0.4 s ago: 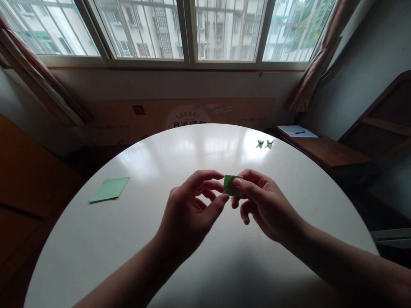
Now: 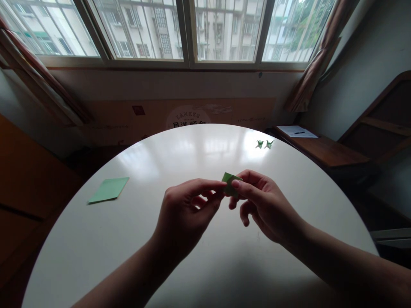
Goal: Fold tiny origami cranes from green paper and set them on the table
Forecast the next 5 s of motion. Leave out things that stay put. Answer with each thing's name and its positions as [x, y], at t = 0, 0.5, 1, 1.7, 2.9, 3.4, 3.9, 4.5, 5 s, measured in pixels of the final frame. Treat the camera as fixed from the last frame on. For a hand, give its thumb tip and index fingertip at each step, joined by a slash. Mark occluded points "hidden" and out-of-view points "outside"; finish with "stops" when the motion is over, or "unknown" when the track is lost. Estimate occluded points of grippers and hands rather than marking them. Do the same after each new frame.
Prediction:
small folded green paper: [231, 184] [228, 180] [222, 191] [214, 186] [219, 185] [219, 186] [218, 187] stops
left hand: [222, 196]/[229, 189] [221, 188]/[219, 186] [226, 193]/[220, 180] [217, 183]/[211, 193] [224, 189]/[222, 199] [224, 189]/[225, 195] [226, 193]/[227, 196] [227, 195]/[228, 199] [229, 198]/[227, 203]
right hand: [232, 185]/[233, 189] [230, 188]/[228, 173] [227, 192]/[223, 173] [221, 205]/[227, 191] [230, 196]/[229, 184] [231, 192]/[229, 180] [230, 194]/[228, 187] [231, 195]/[229, 191] [229, 196]/[227, 192]

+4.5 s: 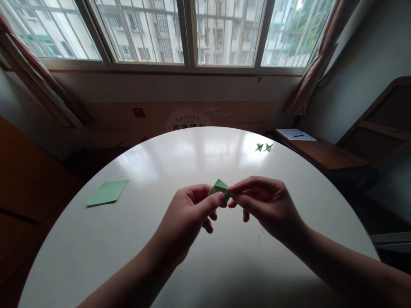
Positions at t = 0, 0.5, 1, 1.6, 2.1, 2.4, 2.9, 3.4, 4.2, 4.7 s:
left hand: [228, 199]/[229, 202] [230, 201]/[228, 206] [227, 198]/[228, 204] [228, 198]/[226, 208] [224, 192]/[223, 205] [225, 195]/[224, 208] [226, 200]/[221, 215] [224, 198]/[219, 212] [223, 204]/[218, 219] [223, 204]/[215, 219]
right hand: [232, 198]/[230, 194] [230, 199]/[228, 195] [229, 202]/[225, 197] [228, 201]/[226, 198] [225, 201]/[228, 196] [222, 206]/[227, 199] [228, 205]/[227, 207] [231, 197]/[227, 203] [227, 205]/[225, 212] [225, 209]/[225, 209]

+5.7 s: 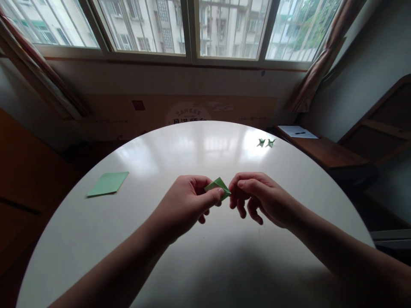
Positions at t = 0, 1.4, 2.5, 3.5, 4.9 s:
small folded green paper: [218, 187] [220, 180] [232, 188] [230, 192] [223, 197]
left hand: [225, 192]/[221, 206] [225, 183]/[224, 190] [228, 187]/[230, 184] [228, 189]/[229, 186] [222, 185]/[220, 197]
right hand: [236, 188]/[232, 198] [222, 188]/[224, 198] [233, 189]/[226, 199] [235, 183]/[224, 197] [228, 189]/[223, 203]

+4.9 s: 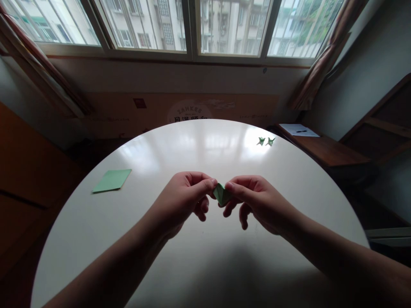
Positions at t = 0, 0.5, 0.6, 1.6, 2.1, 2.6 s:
left hand: [220, 182]/[218, 194] [223, 183]/[224, 194] [226, 187]/[227, 193] [222, 182]/[224, 191] [221, 187]/[222, 193] [224, 190]/[225, 196]
right hand: [225, 186]/[221, 200] [223, 193]/[223, 199] [222, 195]/[223, 199] [228, 188]/[225, 188] [225, 191]/[223, 190] [223, 192]/[225, 197]

